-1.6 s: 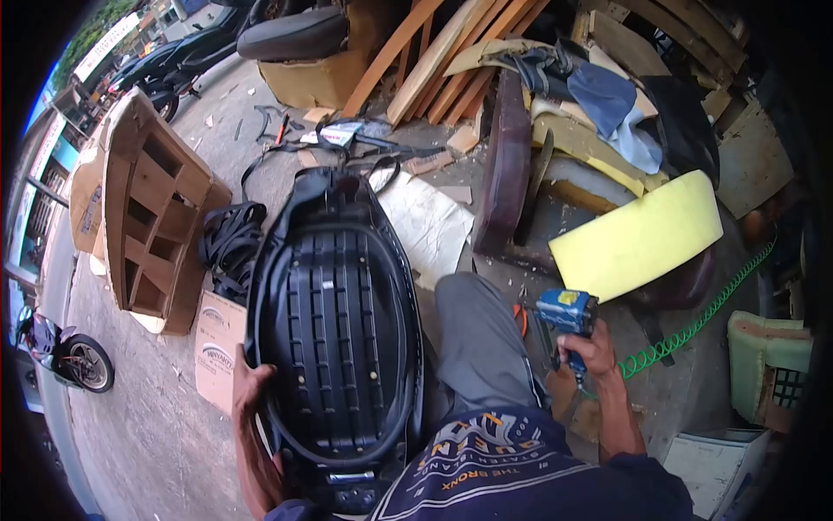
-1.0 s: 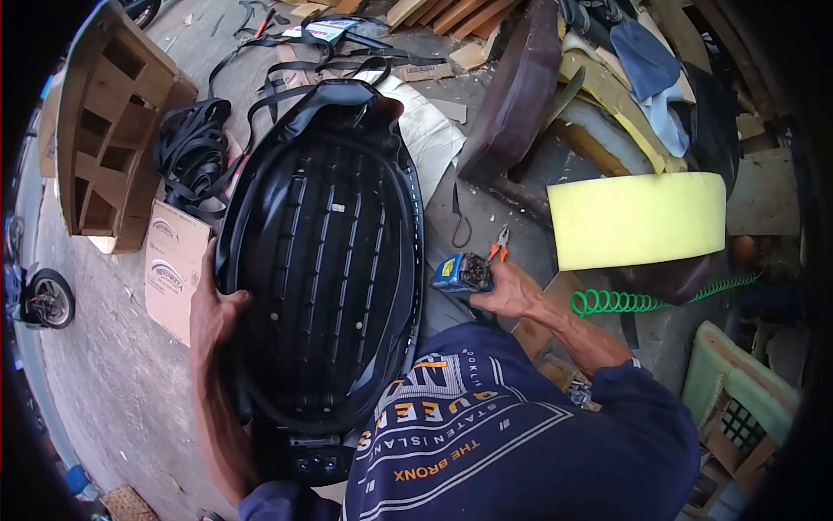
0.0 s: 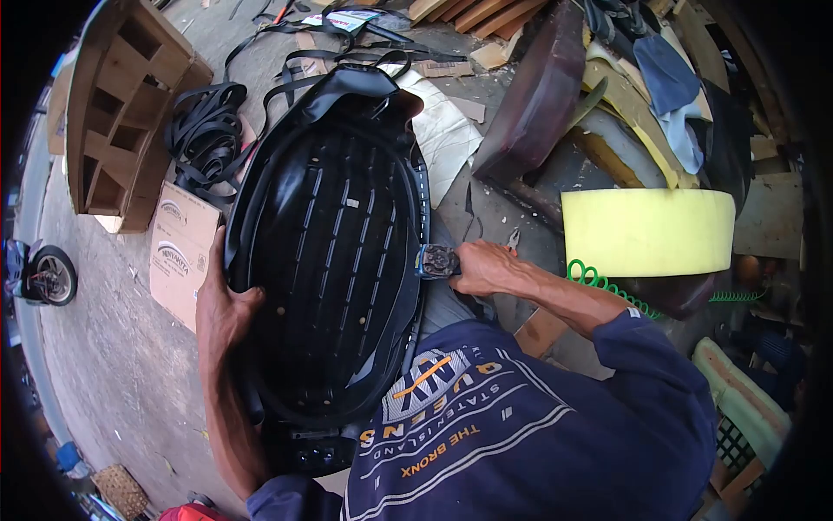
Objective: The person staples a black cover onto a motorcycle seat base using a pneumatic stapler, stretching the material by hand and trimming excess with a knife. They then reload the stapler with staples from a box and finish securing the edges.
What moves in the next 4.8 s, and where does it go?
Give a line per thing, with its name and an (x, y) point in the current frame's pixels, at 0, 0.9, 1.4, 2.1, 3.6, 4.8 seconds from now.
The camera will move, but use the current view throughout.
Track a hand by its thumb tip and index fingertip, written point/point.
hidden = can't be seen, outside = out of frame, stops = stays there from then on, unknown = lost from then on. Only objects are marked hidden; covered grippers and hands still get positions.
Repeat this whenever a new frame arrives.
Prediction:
blue pneumatic stapler: (440, 262) (446, 261) (437, 258) (452, 259) (448, 263) (534, 263)
left hand: (251, 290)/(220, 222) (253, 289)/(220, 223) (254, 291)/(217, 225) (252, 290)/(217, 227) (253, 288)/(216, 225) (264, 291)/(226, 238)
right hand: (457, 276)/(471, 267) (467, 277)/(472, 267) (467, 270)/(470, 264) (472, 279)/(472, 265) (465, 284)/(470, 273) (463, 215)/(475, 202)

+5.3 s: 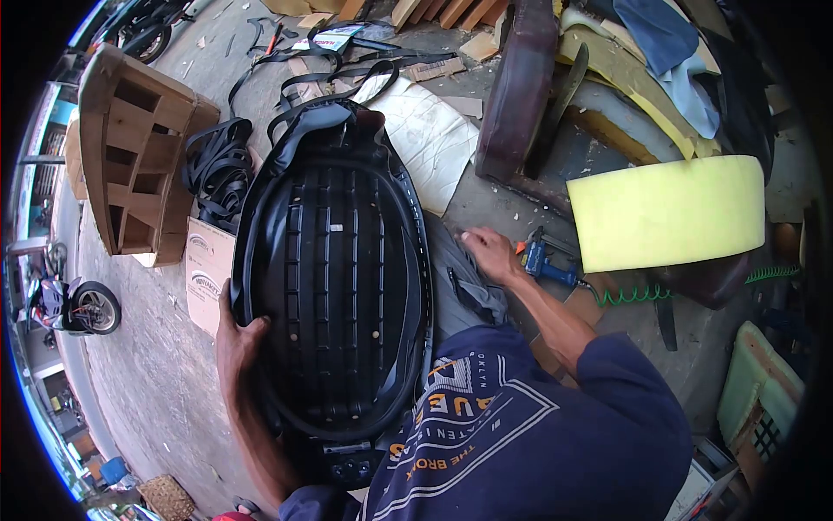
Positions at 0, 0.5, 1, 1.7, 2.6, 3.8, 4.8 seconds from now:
motorcycle seat with black cover: (335, 293) (330, 300) (330, 300) (332, 299) (255, 310) (280, 290) (306, 350)
small knife: (462, 236) (450, 250) (438, 263) (435, 236) (473, 216) stops
left hand: (262, 320)/(226, 278) (260, 320)/(224, 278) (262, 317)/(226, 280) (263, 318)/(230, 281) (199, 349)/(172, 328) (158, 259)/(180, 253) (207, 354)/(231, 342)
right hand: (465, 235)/(464, 231) (434, 267)/(435, 264) (440, 264)/(434, 259) (443, 256)/(446, 241) (317, 244)/(302, 243) (350, 185)/(351, 175) (365, 432)/(328, 417)

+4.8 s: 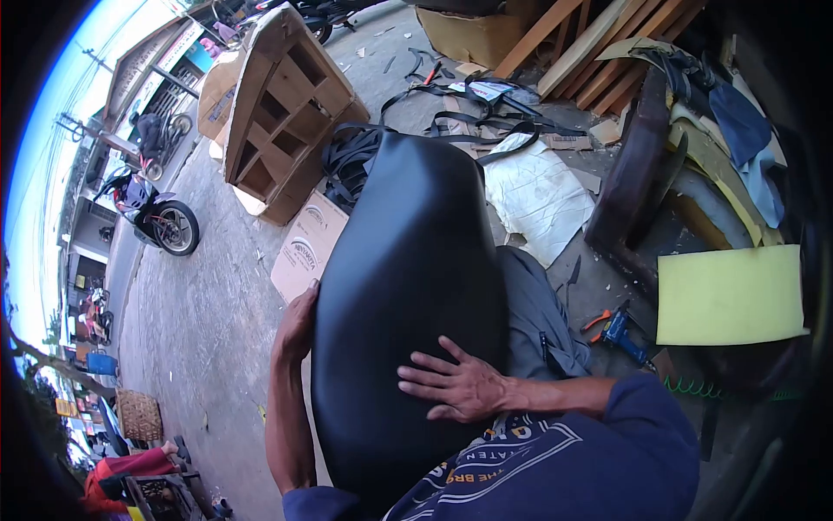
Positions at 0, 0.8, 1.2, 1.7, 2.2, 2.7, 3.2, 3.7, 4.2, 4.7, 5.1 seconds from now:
motorcycle seat with black cover: (410, 313) (392, 307) (394, 330) (369, 336) (318, 279) (399, 288) (415, 310) (418, 303) stops
blue pneumatic stapler: (620, 333) (620, 333) (620, 333) (620, 333) (620, 333) (620, 333) (620, 329) (598, 319) (548, 304) (563, 304) (541, 318)
left hand: (310, 278)/(333, 284) (300, 288)/(310, 273) (306, 307)/(330, 292) (282, 324)/(293, 291) (338, 190)/(347, 166) (463, 336)/(446, 253) (503, 354)/(507, 325) stops
right hand: (428, 412)/(400, 381) (385, 388)/(357, 363) (300, 335)/(310, 317) (271, 287)/(293, 274) (306, 131)/(317, 121) (438, 231)/(453, 238) (607, 342)/(618, 319) (595, 337)/(603, 334) (547, 313)/(559, 308) (559, 321)/(571, 317) (542, 328)/(561, 324)

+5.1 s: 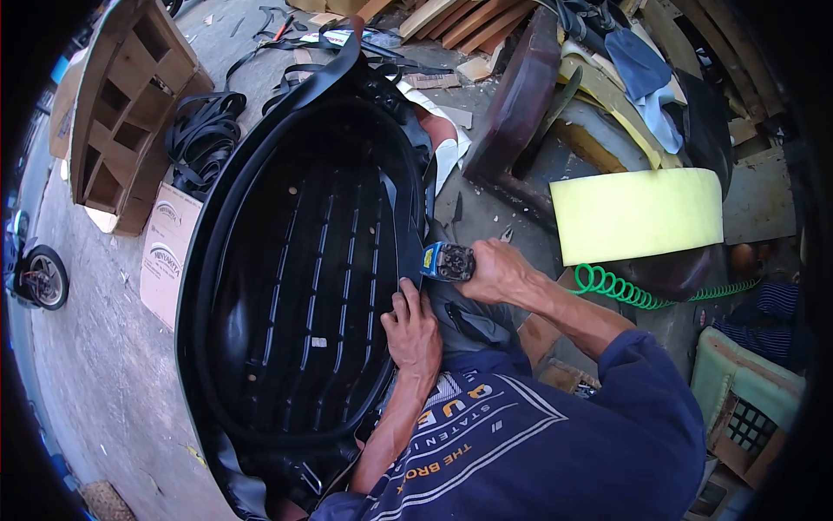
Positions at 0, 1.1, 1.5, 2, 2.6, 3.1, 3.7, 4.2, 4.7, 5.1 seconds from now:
motorcycle seat with black cover: (307, 276) (304, 279) (304, 277) (305, 283) (302, 282) (307, 285) (314, 287) (328, 275) (321, 282) (309, 291)
blue pneumatic stapler: (450, 263) (457, 260) (451, 277) (467, 264) (442, 291) (454, 298) (470, 278) (515, 250) (519, 251) (473, 258)
left hand: (422, 308)/(417, 283) (422, 324)/(415, 291) (421, 327)/(414, 299) (419, 332)/(415, 303) (411, 333)/(412, 311) (422, 336)/(407, 326) (428, 335)/(408, 317) (439, 283)/(430, 234) (421, 302)/(435, 250) (421, 306)/(431, 258)
right hand: (460, 275)/(477, 266) (463, 274)/(472, 267) (458, 292)/(474, 281) (467, 286)/(485, 278) (455, 304)/(470, 293) (461, 316)/(477, 305) (479, 299)/(483, 283) (508, 268)/(513, 261) (512, 270)/(511, 251) (476, 271)/(475, 249)

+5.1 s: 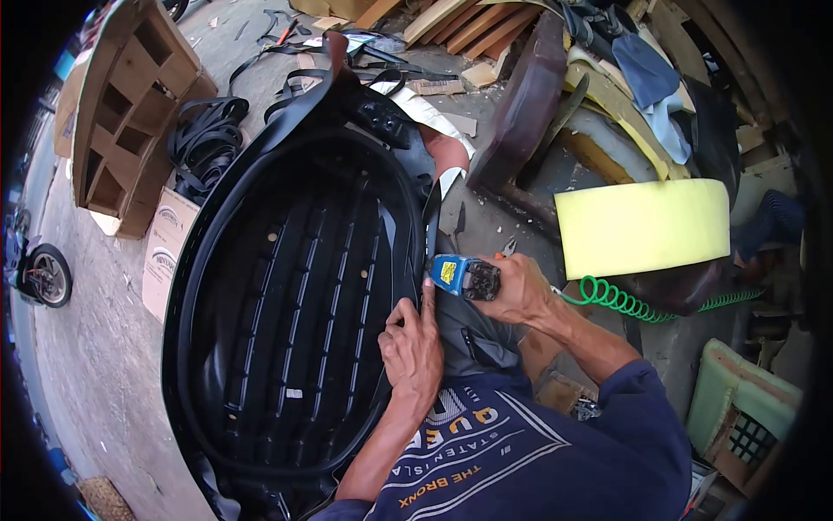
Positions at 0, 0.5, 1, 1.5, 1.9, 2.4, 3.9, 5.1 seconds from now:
blue pneumatic stapler: (467, 277) (459, 268) (429, 290) (443, 306) (429, 300) (537, 286) (551, 311) (551, 311)
orange-handled pliers: (508, 250) (508, 250) (508, 250) (508, 250) (508, 250) (508, 250) (462, 306) (481, 269)
left hand: (415, 323)/(426, 275) (411, 318)/(418, 276) (410, 329)/(420, 290) (413, 326)/(421, 301) (410, 330)/(417, 305) (415, 331)/(424, 294) (417, 337)/(419, 301) (413, 342)/(418, 298)
right hand: (471, 290)/(471, 266) (469, 282)/(478, 275) (453, 298)/(472, 289) (461, 314)/(470, 297) (451, 308)/(471, 294) (527, 291)/(544, 272) (483, 330)/(469, 321) (500, 292)/(493, 268)

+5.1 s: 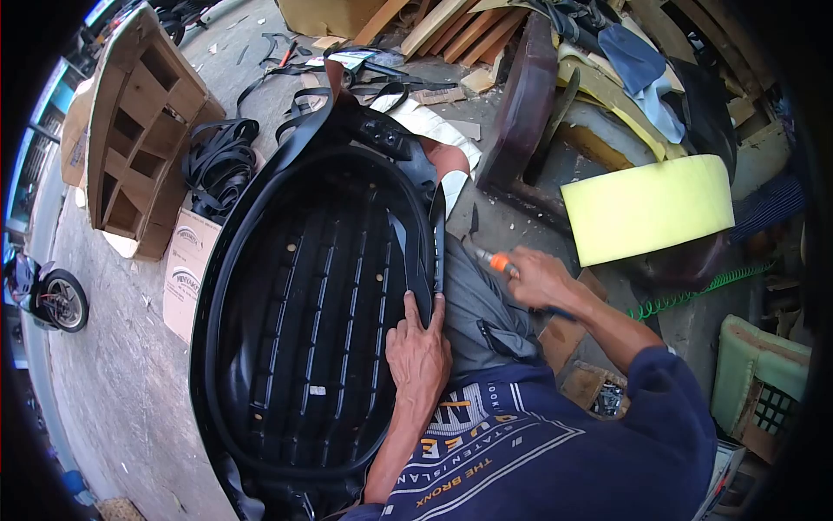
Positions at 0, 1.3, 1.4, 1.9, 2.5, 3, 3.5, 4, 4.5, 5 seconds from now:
blue pneumatic stapler: (563, 289) (563, 289) (563, 289) (563, 289) (563, 289) (563, 289) (563, 289) (513, 268) (404, 282) (385, 289)
small knife: (474, 221) (446, 282) (444, 282) hidden hidden hidden (493, 252) stops
right hand: (515, 281)/(506, 259) (453, 279)/(467, 279) (452, 275)/(463, 274) (438, 279)/(447, 282) (431, 281)/(451, 284) (439, 283)/(458, 289) (520, 274)/(528, 243) (529, 290)/(536, 284) (471, 296)/(462, 270) (467, 299)/(468, 279)

